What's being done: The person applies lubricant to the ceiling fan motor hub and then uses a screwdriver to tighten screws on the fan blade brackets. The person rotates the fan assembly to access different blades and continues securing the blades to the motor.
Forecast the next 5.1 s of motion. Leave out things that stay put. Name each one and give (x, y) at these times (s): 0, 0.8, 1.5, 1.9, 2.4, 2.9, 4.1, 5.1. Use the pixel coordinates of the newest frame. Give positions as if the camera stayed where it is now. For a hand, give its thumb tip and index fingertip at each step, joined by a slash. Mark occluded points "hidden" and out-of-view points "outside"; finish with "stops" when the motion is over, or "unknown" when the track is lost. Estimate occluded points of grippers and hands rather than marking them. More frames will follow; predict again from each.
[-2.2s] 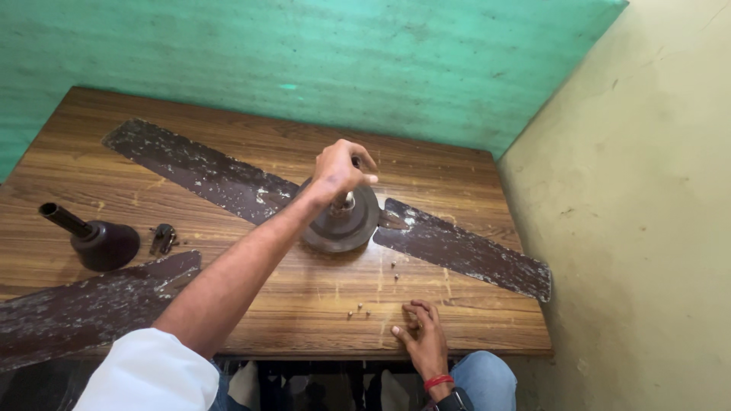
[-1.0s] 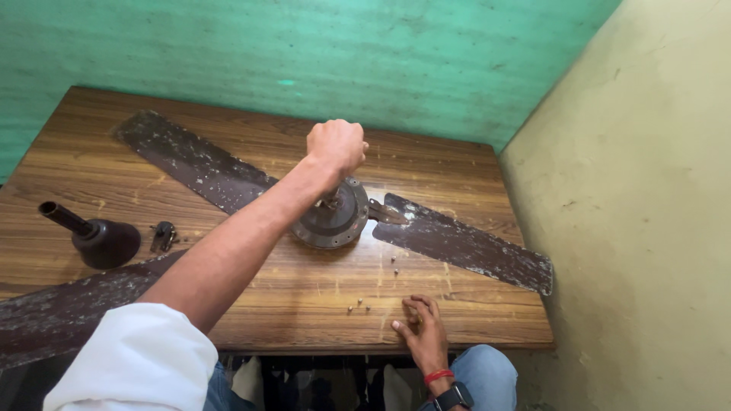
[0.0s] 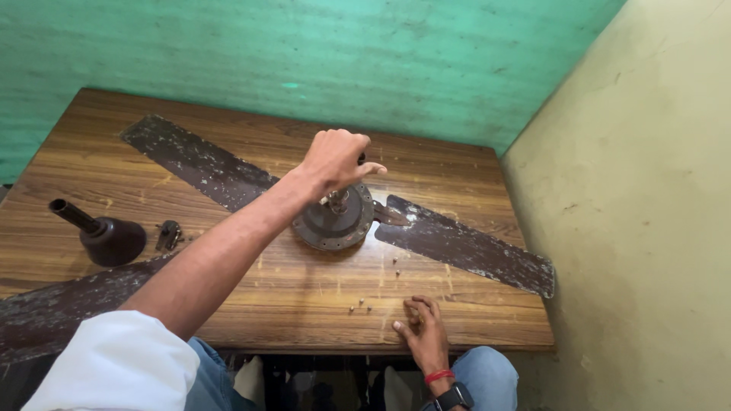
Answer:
chipped brown fan blade: (465, 247) (465, 247) (465, 247) (465, 247) (465, 247) (464, 246) (452, 215) (452, 215)
chipped brown fan blade: (203, 167) (203, 168) (198, 149) stops
left hand: (386, 175)/(352, 162) (277, 227)/(273, 209) (277, 227)/(256, 208) stops
right hand: (396, 324)/(406, 302) (394, 324)/(404, 302) (422, 275)/(423, 260) (429, 247)/(433, 234) (434, 240)/(438, 228) (436, 253)/(440, 238) stops

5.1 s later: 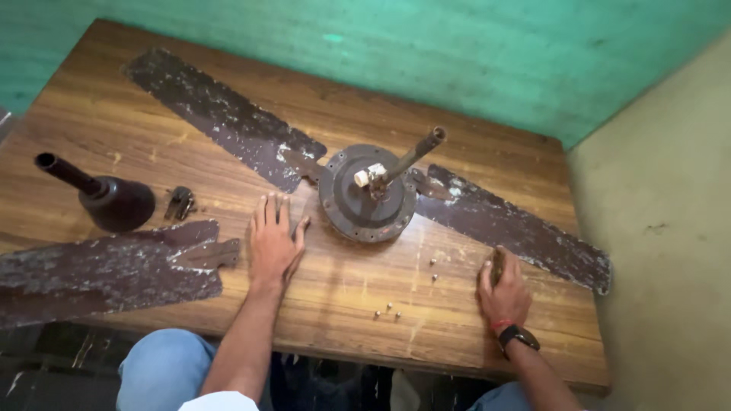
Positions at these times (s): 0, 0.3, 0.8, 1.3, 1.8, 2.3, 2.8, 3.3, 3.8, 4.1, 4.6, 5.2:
ceiling fan motor hub with downrod: (367, 193) (367, 193) (367, 193) (367, 193) (367, 188) (358, 195) (357, 197) (352, 200) (360, 192) (356, 195) stops
chipped brown fan blade: (512, 228) (512, 228) (512, 228) (512, 228) (512, 228) (512, 228) (512, 228) (512, 228) (510, 218) (504, 221) (506, 222) (493, 220)
small yellow-handled screwdriver: (497, 266) (497, 266) (496, 247) (444, 228) (425, 221) (424, 234) (401, 251) (430, 222) (429, 188) (432, 190) (440, 213) (429, 223)
left hand: (306, 219)/(283, 196) (305, 220)/(281, 199) (305, 221)/(283, 200) (309, 213)/(287, 196) (340, 199)/(327, 193) (318, 191)/(305, 178) (310, 187)/(307, 180) (307, 188)/(302, 176) (362, 196)/(323, 163) (379, 238)/(358, 176) (391, 228)/(354, 187) (393, 236)/(361, 189)
right hand: (488, 264)/(500, 247) (490, 260)/(500, 244) (486, 236)/(488, 233) (425, 215)/(425, 210) (405, 215)/(410, 202) (400, 227)/(403, 228) (377, 248)/(378, 257) (411, 217)/(413, 209) (413, 188)/(423, 164) (415, 194)/(419, 170) (421, 214)/(423, 184) (409, 226)/(409, 197)

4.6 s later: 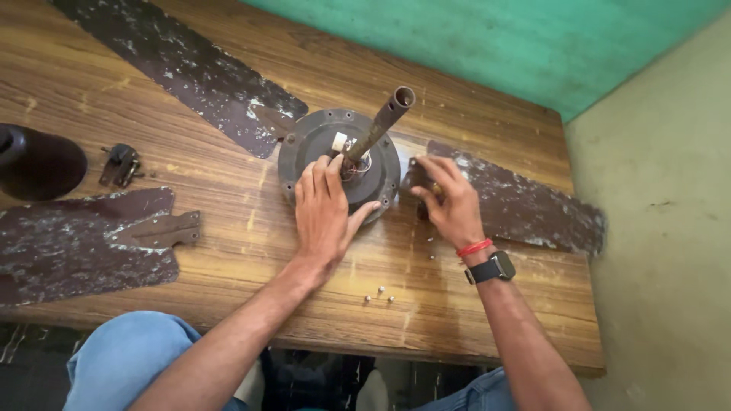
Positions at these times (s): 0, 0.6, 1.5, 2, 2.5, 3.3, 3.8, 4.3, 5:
chipped brown fan blade: (508, 202) (493, 199) (498, 197) (497, 197) (497, 197) (497, 198) (497, 198) (500, 193) (500, 193)
small yellow-handled screwdriver: (435, 190) (422, 200) (423, 193) (421, 192) (421, 193) (421, 193) (422, 193) (444, 192) (448, 238)
left hand: (377, 205)/(336, 156) (380, 215)/(344, 158) (383, 225)/(343, 163) (383, 223)/(344, 164) (383, 224)/(343, 165) (383, 225)/(344, 165) (384, 225)/(345, 166) (384, 225)/(344, 163) (389, 230)/(344, 164)
right hand: (413, 190)/(417, 155) (398, 204)/(400, 170) (402, 196)/(403, 166) (400, 197)/(401, 166) (399, 195)/(400, 166) (400, 196)/(401, 167) (401, 197)/(401, 166) (417, 193)/(417, 180) (427, 242)/(432, 234)

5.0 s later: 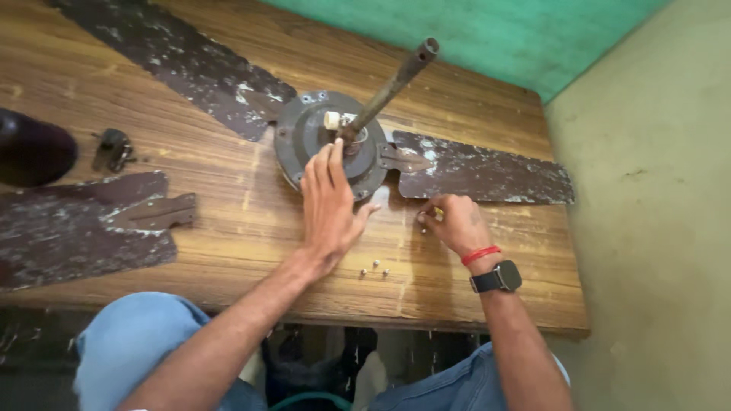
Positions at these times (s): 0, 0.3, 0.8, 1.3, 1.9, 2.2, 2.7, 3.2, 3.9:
ceiling fan motor hub with downrod: (331, 146) (332, 144) (331, 148) (347, 144) (343, 152) (344, 149) (347, 144) (339, 142) (339, 147)
small yellow-handled screwdriver: (439, 213) (450, 212) (450, 208) (477, 207) (514, 217) (504, 220) (486, 217) (431, 174) (421, 166)
small silver screw: (419, 215) (426, 213) (423, 209) (452, 192) (495, 204) (484, 204) (463, 203) hidden hidden
left hand: (382, 206)/(337, 141) (381, 208)/(340, 143) (377, 220)/(339, 157) (357, 218)/(353, 173) (345, 212)/(350, 180) (344, 212)/(354, 177) (341, 207)/(357, 173) (363, 195)/(372, 175) (361, 203)/(384, 170)
right hand: (419, 219)/(423, 211) (428, 215)/(431, 212) (423, 209)/(430, 207) (446, 198)/(445, 189) (490, 207)/(488, 195) (483, 205)/(478, 199) (466, 208)/(460, 198) (407, 175)/(413, 148) (399, 171)/(405, 146)

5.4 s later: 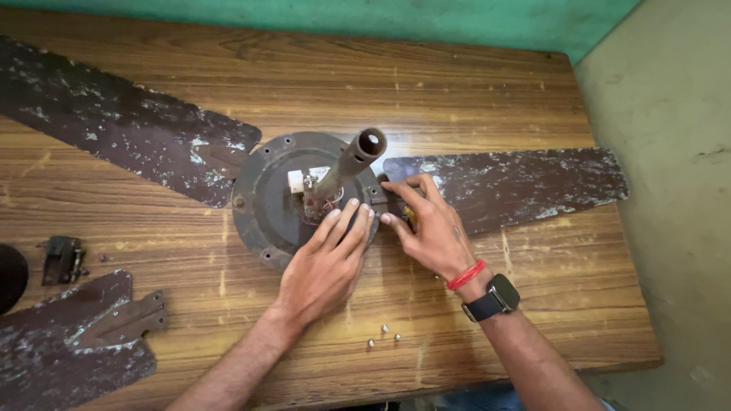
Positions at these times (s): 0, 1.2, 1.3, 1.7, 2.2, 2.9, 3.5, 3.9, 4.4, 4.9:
small yellow-handled screwdriver: (409, 213) (412, 210) (412, 208) (415, 206) (413, 207) (413, 210) (415, 210) (413, 210) (412, 209) (424, 202)
right hand: (382, 218)/(383, 183) (382, 213)/(382, 177) (383, 213)/(383, 178) (382, 212)/(386, 177) (382, 216)/(380, 178) (391, 220)/(383, 182) (388, 220)/(385, 184) (387, 219)/(383, 183) (389, 221)/(384, 185) (399, 194)/(386, 175)

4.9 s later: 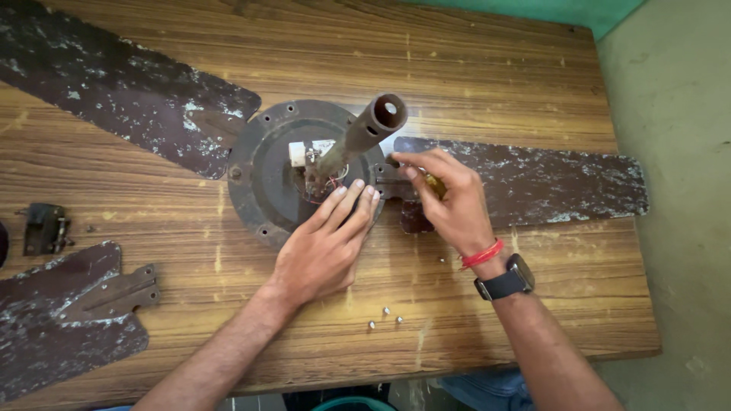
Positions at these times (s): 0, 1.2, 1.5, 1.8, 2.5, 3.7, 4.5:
small yellow-handled screwdriver: (434, 184) (416, 191) (414, 190) (411, 192) (412, 190) stops
right hand: (407, 173)/(394, 152) (389, 174)/(390, 164) (389, 174)/(386, 164) (391, 176)/(385, 164) (389, 176)/(387, 164) (387, 174)/(385, 160) (384, 172)/(389, 164)

